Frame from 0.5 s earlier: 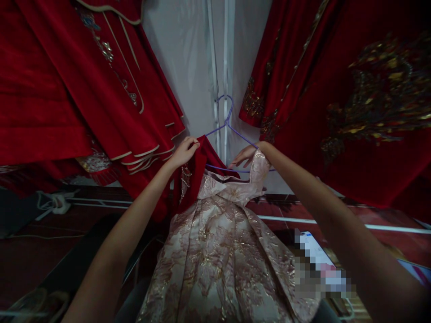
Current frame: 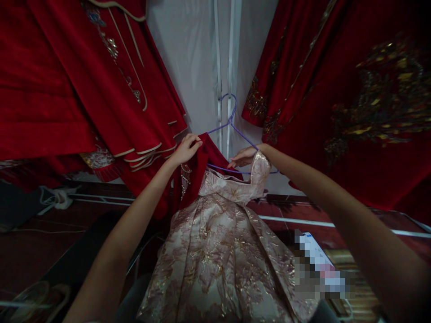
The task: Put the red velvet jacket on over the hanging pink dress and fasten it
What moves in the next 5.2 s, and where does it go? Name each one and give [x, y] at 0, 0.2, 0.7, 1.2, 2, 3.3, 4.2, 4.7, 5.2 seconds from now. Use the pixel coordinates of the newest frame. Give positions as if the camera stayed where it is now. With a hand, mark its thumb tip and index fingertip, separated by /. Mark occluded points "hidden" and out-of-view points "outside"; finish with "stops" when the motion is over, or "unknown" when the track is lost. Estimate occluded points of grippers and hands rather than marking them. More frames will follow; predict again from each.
red velvet jacket: [193, 170] [202, 161] [222, 154] [229, 157] [228, 156] [226, 169] [226, 173] stops
left hand: [200, 142]/[200, 144] [199, 142]/[199, 144] [202, 144]/[202, 144] [205, 147]/[204, 148] [218, 151]/[218, 154] [227, 172]/[225, 166] [225, 171]/[225, 167] [228, 170]/[226, 165] [230, 168]/[230, 164]
right hand: [229, 162]/[232, 168] [235, 166]/[237, 165] [265, 139]/[267, 131] [268, 148]/[276, 146] [231, 157]/[234, 160] [230, 168]/[230, 164] [226, 170]/[227, 163] [228, 169]/[228, 162] [230, 167]/[235, 158]

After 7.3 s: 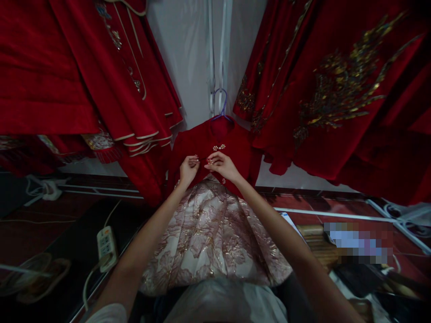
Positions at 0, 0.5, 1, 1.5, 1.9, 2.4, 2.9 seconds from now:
left hand: [198, 163]/[196, 159] [198, 163]/[197, 159] [198, 162]/[197, 160] [192, 180]/[190, 174] [195, 178]/[193, 175] [198, 181]/[197, 179] [203, 182]/[202, 179]
right hand: [207, 167]/[209, 160] [201, 161]/[199, 159] [201, 159]/[199, 158] [216, 172]/[212, 170] [215, 183]/[217, 180] [213, 182]/[214, 178] [211, 183]/[211, 181]

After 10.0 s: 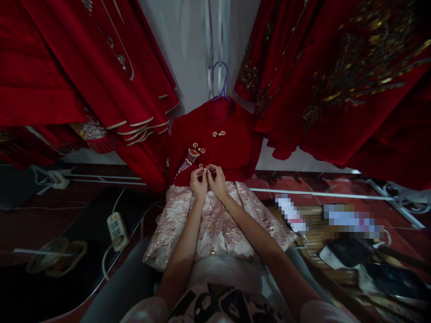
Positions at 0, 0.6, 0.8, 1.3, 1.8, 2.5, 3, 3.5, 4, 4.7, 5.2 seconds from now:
red velvet jacket: [213, 145] [214, 146] [214, 146] [214, 145] [215, 145] [216, 144] [217, 146] [215, 144] [212, 142] [222, 122] [201, 142]
left hand: [205, 172]/[203, 169] [207, 172]/[205, 171] [207, 173]/[206, 171] [205, 167]/[208, 168] [201, 150]/[201, 149] [207, 143]/[208, 143] [222, 135]/[221, 134] [223, 135]/[224, 134] [214, 132]/[214, 123] [170, 121]/[168, 113] unknown
right hand: [210, 171]/[210, 166] [212, 171]/[210, 166] [212, 171]/[210, 167] [212, 173]/[215, 172] [213, 174]/[216, 171] [214, 175]/[218, 172] [214, 173]/[218, 173] [237, 135]/[234, 139] [214, 115]/[216, 114] [255, 112]/[262, 113] [266, 108]/[269, 123]

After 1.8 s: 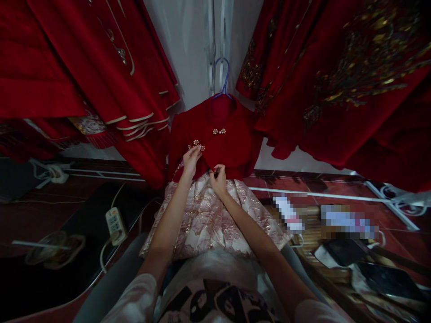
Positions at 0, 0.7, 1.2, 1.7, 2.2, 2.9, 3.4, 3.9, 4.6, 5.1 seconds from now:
red velvet jacket: [215, 143] [215, 142] [217, 144] [215, 142] [212, 139] [222, 119] [200, 139] [178, 159] stops
pink brocade dress: [214, 212] [214, 212] [214, 212] [214, 212] [214, 212] [214, 212] [214, 212] [215, 200] [216, 204] [217, 204]
left hand: [201, 147]/[200, 146] [207, 141]/[207, 140] [222, 133]/[221, 132] [223, 133]/[223, 132] [214, 130]/[214, 121] [170, 118]/[168, 109] unknown
right hand: [212, 172]/[215, 169] [213, 173]/[217, 170] [213, 171]/[217, 170] [237, 133]/[234, 138] [214, 112]/[217, 111] [256, 111]/[263, 112] [267, 107]/[269, 122] [265, 117]/[264, 117] [268, 139]/[266, 141] [263, 121]/[259, 121]

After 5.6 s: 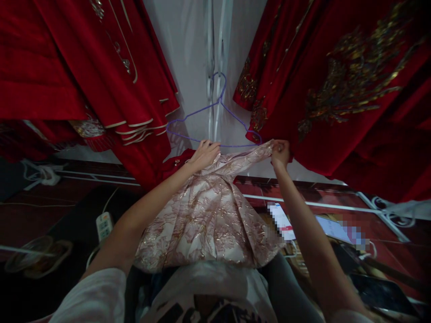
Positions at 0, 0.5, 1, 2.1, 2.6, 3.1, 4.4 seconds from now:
red velvet jacket: [175, 165] [175, 165] [175, 165] [175, 165] [175, 165] [168, 176] [168, 155]
left hand: [219, 154]/[220, 152] [217, 153]/[218, 151] [222, 154]/[221, 153] [168, 134]/[170, 136] [180, 123]/[184, 126] [179, 162]/[179, 157] [172, 116]/[174, 121]
right hand: [277, 142]/[276, 142] [279, 142]/[277, 141] [265, 125]/[262, 127] [255, 121]/[255, 123] stops

